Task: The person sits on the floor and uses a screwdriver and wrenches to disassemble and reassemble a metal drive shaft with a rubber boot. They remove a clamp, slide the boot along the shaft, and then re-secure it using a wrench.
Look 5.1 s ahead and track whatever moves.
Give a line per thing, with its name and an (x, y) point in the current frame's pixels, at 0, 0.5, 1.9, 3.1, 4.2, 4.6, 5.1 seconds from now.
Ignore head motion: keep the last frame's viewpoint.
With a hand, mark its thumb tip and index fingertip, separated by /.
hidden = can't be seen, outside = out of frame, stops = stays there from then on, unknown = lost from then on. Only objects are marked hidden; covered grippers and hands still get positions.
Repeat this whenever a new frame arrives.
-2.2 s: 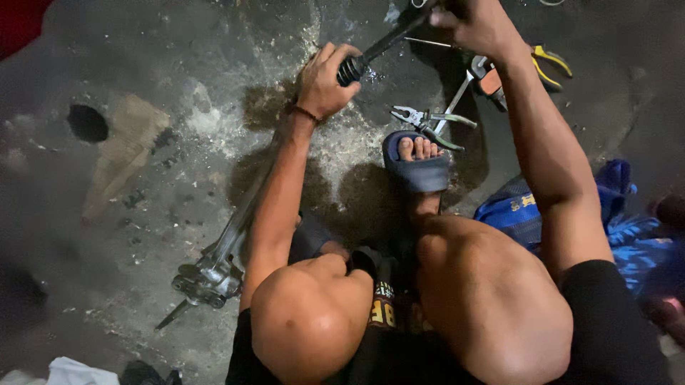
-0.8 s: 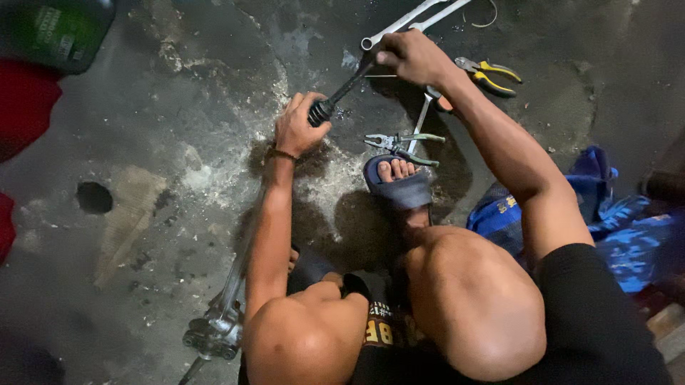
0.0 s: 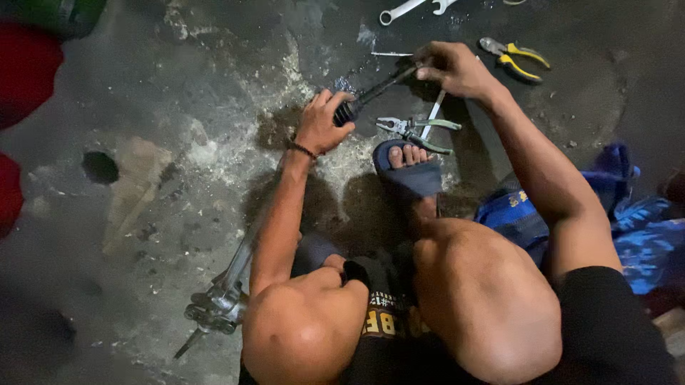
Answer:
metal drive shaft with rubber boot: (285, 173) (285, 173) (285, 174) (284, 185) (308, 178) stops
slim silver combination wrench: (433, 113) hidden (448, 108) (367, 84) (385, 67) stops
large silver combination wrench: (404, 9) (404, 9) (404, 9) hidden hidden hidden (488, 32)
left hand: (349, 127)/(350, 102) (351, 128)/(350, 104) (355, 133)/(347, 106) (350, 150)/(346, 122) (408, 121)/(402, 71) (394, 111)/(399, 90) (400, 109)/(396, 97)
right hand: (416, 74)/(416, 63) (407, 95)/(420, 78) (455, 115)/(461, 96) (355, 88)/(381, 98) unknown

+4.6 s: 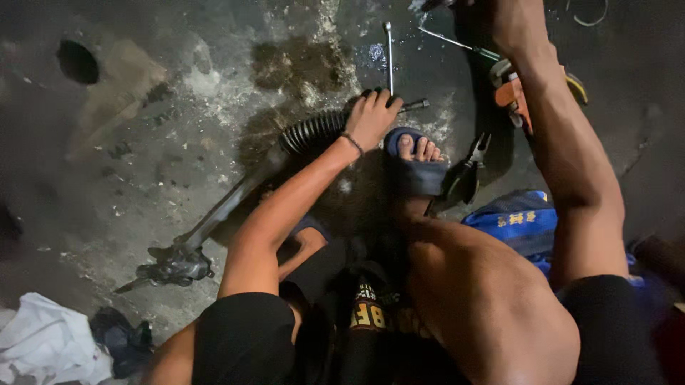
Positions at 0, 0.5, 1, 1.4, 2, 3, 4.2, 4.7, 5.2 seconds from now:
slim silver combination wrench: (390, 62) (388, 61) (393, 64) (388, 63) (386, 63) (385, 67) (377, 57) (373, 62) (385, 70)
large silver combination wrench: hidden (517, 83) (495, 134) (467, 141) (457, 136) (447, 132) (445, 56) (447, 131) (400, 66)
left hand: (387, 114)/(398, 94) (393, 114)/(393, 101) (398, 121)/(400, 99) (401, 115)/(397, 105) (400, 114)/(397, 103) (401, 117)/(396, 104) (393, 112)/(389, 99) (395, 105)/(390, 96) (396, 118)/(395, 104)
right hand: (492, 0)/outside (548, 57)/(540, 74) (530, 144)/(524, 141) (493, 167)/(489, 156) (474, 159)/(474, 151) (457, 157)/(463, 152) (463, 22)/(465, 13) (449, 165)/(459, 167) (408, 98)/(406, 66)

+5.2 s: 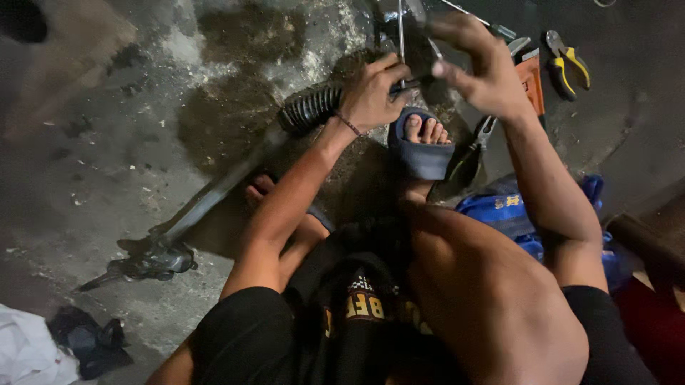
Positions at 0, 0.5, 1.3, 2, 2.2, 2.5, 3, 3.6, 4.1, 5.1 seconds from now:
slim silver combination wrench: (401, 34) (395, 33) (389, 26) (393, 29) (391, 25) (389, 28) (386, 26) stops
large silver combination wrench: (426, 32) (430, 15) (554, 53) (460, 65) (453, 62) (447, 61) (467, 116) (450, 50) (458, 55) (452, 68)
left hand: (408, 92)/(408, 76) (412, 92)/(408, 73) (407, 86)/(407, 50) (413, 87)/(406, 68) stops
right hand: (439, 74)/(434, 33) (443, 29)/(450, 14) (540, 56)/(534, 53) (467, 57)/(469, 63) (457, 49)/(459, 53) (454, 66)/(450, 56) (454, 91)/(460, 50) (438, 61)/(458, 54) (434, 72)/(450, 58) (438, 70)/(450, 64)

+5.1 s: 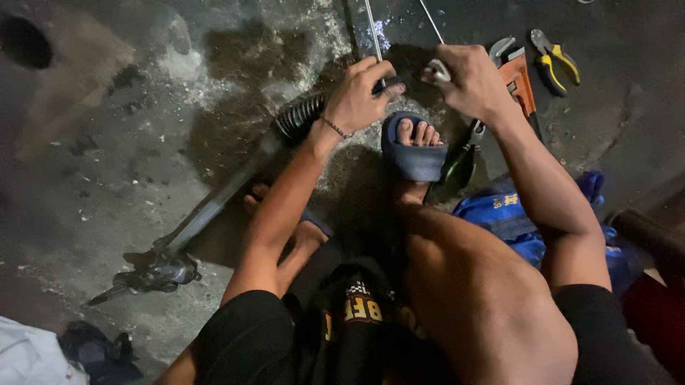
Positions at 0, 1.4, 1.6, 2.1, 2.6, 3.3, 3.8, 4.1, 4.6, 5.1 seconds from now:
slim silver combination wrench: (374, 32) (373, 10) (374, 5) (378, 13) (379, 15) (372, 15) (367, 11) (398, 8) (408, 14) (408, 14)
large silver combination wrench: (438, 72) (440, 68) (431, 67) (425, 65) (421, 60) (428, 65) (430, 67) (430, 71) (430, 58) (430, 55)
left hand: (402, 88)/(391, 75) (399, 82)/(389, 71) (398, 81)/(388, 67) (395, 83)/(386, 69) (396, 80)/(386, 68) (393, 83)/(382, 69) (377, 43)/(375, 37) (386, 33)/(383, 3) (391, 74)/(390, 62) (386, 73)/(386, 66)
right hand: (425, 75)/(436, 68) (431, 77)/(437, 52) (431, 76)/(440, 60) (422, 72)/(430, 58) (413, 67)/(427, 60) (421, 76)/(430, 60) (422, 78)/(427, 57) (425, 80)/(427, 59) (415, 65)/(427, 58) (416, 64)/(426, 57)

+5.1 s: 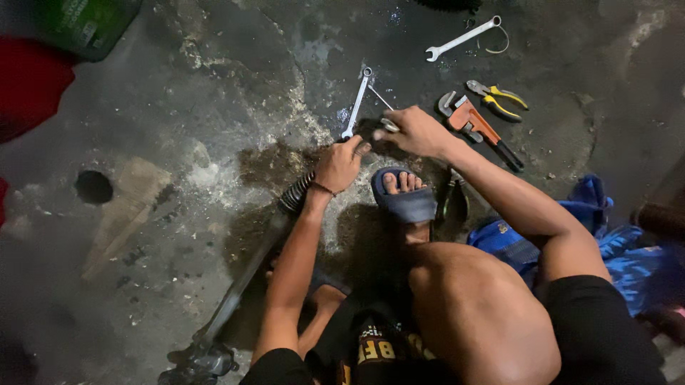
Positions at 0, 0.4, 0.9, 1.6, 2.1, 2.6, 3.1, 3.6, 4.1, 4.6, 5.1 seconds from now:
large silver combination wrench: (390, 125) (386, 126) (389, 127) (389, 130) (392, 133) (392, 132) (395, 128) (395, 128) (408, 116) (392, 129) (392, 129)
right hand: (380, 135)/(387, 127) (375, 134)/(387, 129) (379, 137)/(383, 126) (378, 137)/(389, 129) (384, 139)/(398, 134) (383, 140)/(396, 131) (382, 140)/(393, 131) (381, 143)/(380, 125) (391, 113)/(403, 77) (386, 136)/(377, 119) (380, 138)/(379, 124)

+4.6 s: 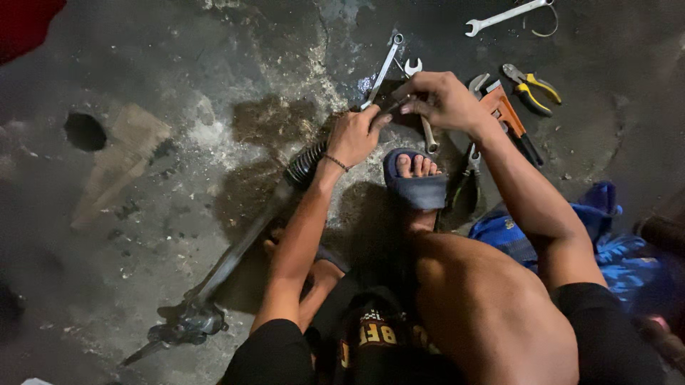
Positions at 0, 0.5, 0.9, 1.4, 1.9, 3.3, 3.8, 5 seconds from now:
right hand: (408, 111)/(401, 91) (402, 112)/(403, 96) (393, 106)/(410, 100) (393, 104)/(408, 98) (392, 107)/(406, 99) (396, 114)/(404, 97) (396, 116)/(402, 96) (392, 104)/(407, 102)

